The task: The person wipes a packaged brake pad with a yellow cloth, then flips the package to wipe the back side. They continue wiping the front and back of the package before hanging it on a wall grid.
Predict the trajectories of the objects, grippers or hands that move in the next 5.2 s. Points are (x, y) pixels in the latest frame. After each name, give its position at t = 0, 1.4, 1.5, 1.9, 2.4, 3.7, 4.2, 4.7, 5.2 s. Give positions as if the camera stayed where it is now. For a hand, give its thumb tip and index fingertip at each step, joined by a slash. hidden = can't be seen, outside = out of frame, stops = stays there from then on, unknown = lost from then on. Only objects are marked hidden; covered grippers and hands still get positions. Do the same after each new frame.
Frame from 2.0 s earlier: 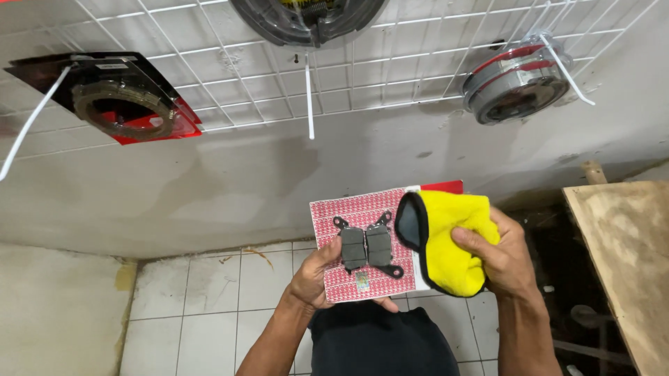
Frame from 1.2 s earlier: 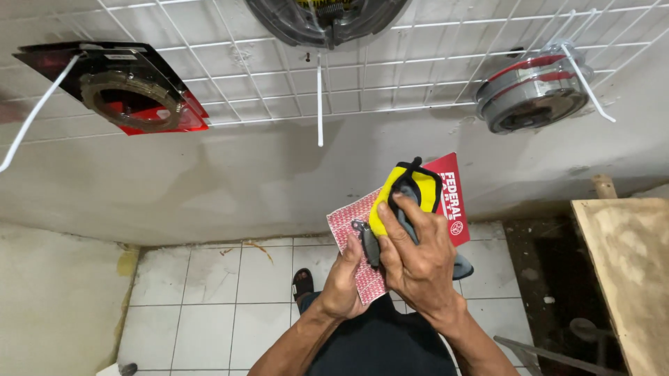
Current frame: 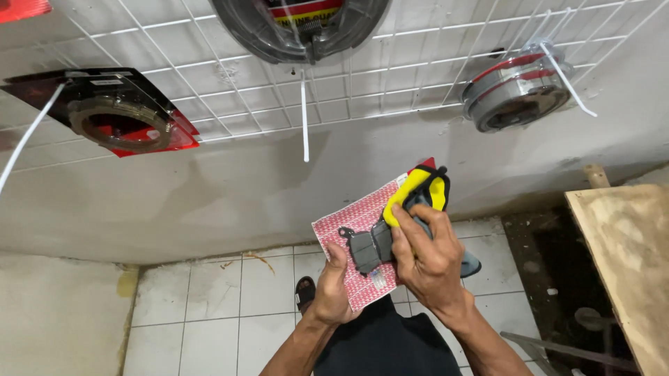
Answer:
red Federal Parts brake pad package: (378, 234) (364, 221) (366, 214) (373, 223) (372, 236) (389, 232) (363, 216) (384, 209) (396, 251)
yellow and grey cloth: (420, 202) (417, 216) (398, 246) (390, 243) (430, 210) (392, 229) (442, 208) (404, 260) (467, 246)
left hand: (332, 244)/(380, 225) (305, 243)/(345, 214) (304, 240)/(346, 209) (318, 244)/(364, 216) (315, 255)/(359, 224) (319, 249)/(375, 229) (295, 241)/(333, 204) (372, 250)/(363, 224) (372, 275)/(369, 271)
right hand: (398, 230)/(395, 206) (390, 247)/(392, 225) (370, 272)/(370, 255) (373, 262)/(373, 241) (384, 241)/(378, 214) (357, 270)/(359, 241) (433, 215)/(438, 197) (410, 248)/(418, 226) (449, 231)/(450, 214)

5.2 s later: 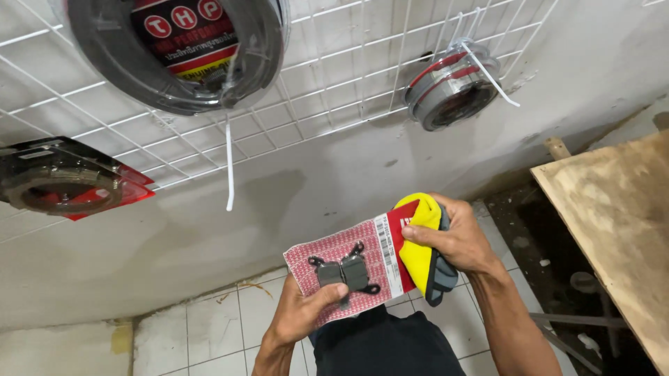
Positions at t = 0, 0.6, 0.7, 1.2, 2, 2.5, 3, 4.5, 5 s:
red Federal Parts brake pad package: (361, 264) (355, 258) (356, 251) (374, 264) (359, 239) (337, 248) (360, 247) (350, 243) (347, 244)
yellow and grey cloth: (426, 247) (403, 230) (390, 241) (362, 247) (341, 284) (389, 259) (351, 290) (360, 292) (375, 260)
left hand: (342, 292)/(338, 289) (347, 289)/(347, 266) (347, 284)/(347, 258) (305, 285)/(340, 274) (272, 274)/(332, 250) (258, 282)/(301, 228) (282, 272)/(331, 223) (285, 257)/(332, 238) (287, 271)/(337, 242)
right hand: (407, 235)/(406, 218) (390, 245)/(410, 209) (367, 278)/(368, 242) (335, 291)/(337, 250) (328, 322)/(311, 290) (378, 289)/(373, 259) (347, 323)/(324, 299) (349, 322)/(332, 300) (363, 278)/(356, 245)

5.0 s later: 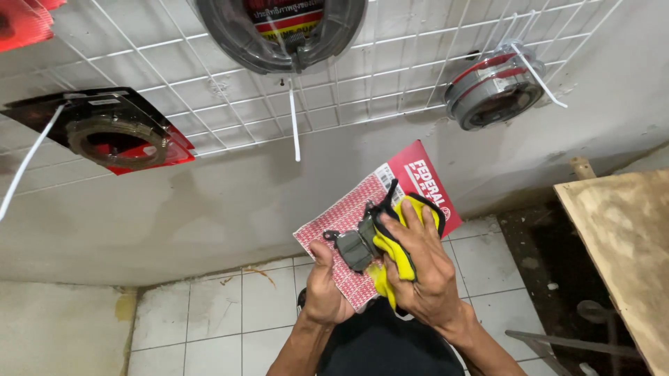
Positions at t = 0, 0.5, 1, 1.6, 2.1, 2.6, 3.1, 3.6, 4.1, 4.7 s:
red Federal Parts brake pad package: (378, 223) (378, 226) (402, 236) (370, 237) (354, 209) (374, 217) (386, 254) (383, 243) (395, 227) (362, 207)
yellow and grey cloth: (405, 242) (411, 243) (394, 228) (446, 220) (451, 234) (411, 255) (453, 243) (445, 206) (384, 230) (422, 263)
left hand: (317, 243)/(368, 221) (321, 241)/(373, 218) (340, 246)/(395, 241) (341, 253)/(355, 225) (334, 238)/(330, 208) (359, 247)/(346, 218) (356, 274)/(348, 278) (358, 259)/(363, 240) (342, 237)/(369, 239) (297, 235)/(327, 201)
right hand: (389, 259)/(388, 225) (398, 253)/(400, 220) (377, 253)/(370, 211) (432, 201)/(426, 175) (475, 202)/(446, 202) (416, 226)/(417, 220) (429, 226)/(428, 216) (442, 215)/(458, 190) (357, 272)/(352, 226) (443, 230)/(422, 230)

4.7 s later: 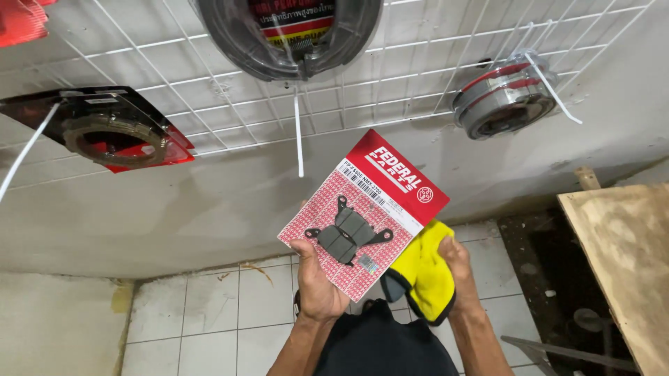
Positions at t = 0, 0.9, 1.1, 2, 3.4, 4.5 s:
red Federal Parts brake pad package: (363, 214) (387, 229) (377, 243) (304, 231) (259, 252) (245, 256)
yellow and grey cloth: (421, 272) (414, 291) (398, 287) (277, 276) (283, 238) (269, 262)
left hand: (296, 240)/(327, 206) (397, 282)/(359, 212) (370, 289)/(375, 215) (252, 245)/(295, 227) (219, 261)/(279, 238) (216, 275)/(262, 248)
right hand: (444, 240)/(422, 238) (405, 262)/(403, 250) (384, 269)/(388, 261) (269, 292)/(255, 257) (274, 246)/(265, 236) (264, 253)/(258, 245)

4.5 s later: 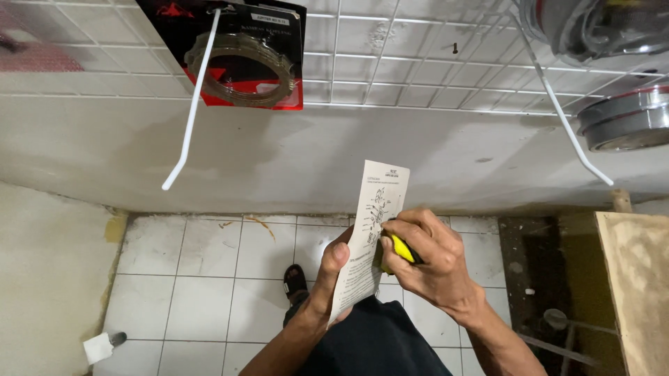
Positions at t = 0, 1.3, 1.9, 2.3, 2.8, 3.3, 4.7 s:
red Federal Parts brake pad package: (369, 238) (361, 238) (355, 243) (358, 242) (351, 243) (353, 244) (367, 240)
yellow and grey cloth: (397, 251) (391, 273) (374, 275) (390, 272) (390, 266) (376, 274) (363, 205)
left hand: (343, 254)/(380, 231) (308, 267)/(332, 269) (302, 255)/(333, 268) (301, 255)/(345, 247) (298, 256)/(342, 247) (299, 257)/(349, 243) (301, 231)/(340, 226)
right hand: (388, 239)/(388, 229) (372, 252)/(377, 231) (361, 256)/(359, 241) (366, 250)/(371, 229) (373, 229)/(372, 230) (363, 258)/(357, 237) (372, 208)/(367, 179)

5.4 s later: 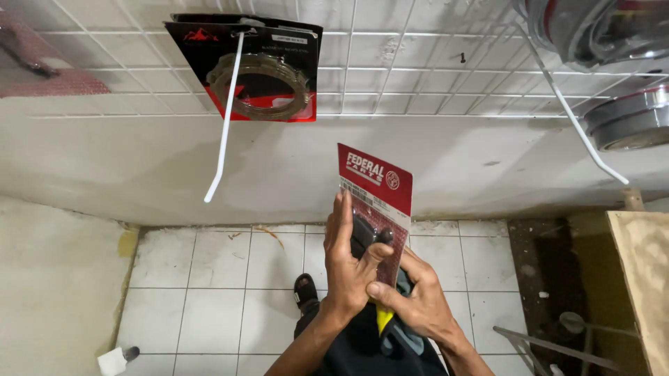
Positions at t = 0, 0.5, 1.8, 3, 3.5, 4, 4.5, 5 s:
red Federal Parts brake pad package: (372, 221) (376, 228) (358, 223) (316, 222) (275, 212) (349, 217) (399, 219) (407, 216)
yellow and grey cloth: (395, 322) (404, 318) (356, 232) (301, 211) (340, 248) (421, 278) (464, 294) (465, 292)
left hand: (391, 243)/(349, 195) (332, 240)/(362, 216) (317, 234)/(358, 220) (273, 233)/(312, 215) (227, 232)/(273, 202) (298, 222)/(335, 197) (357, 225)/(387, 199) (363, 226)/(392, 213)
right hand: (370, 290)/(369, 259) (405, 277)/(416, 286) (349, 260)/(339, 232) (279, 235)/(276, 205) (347, 238)/(341, 212) (431, 243)/(404, 244) (443, 265)/(433, 253) (448, 252)/(432, 246)

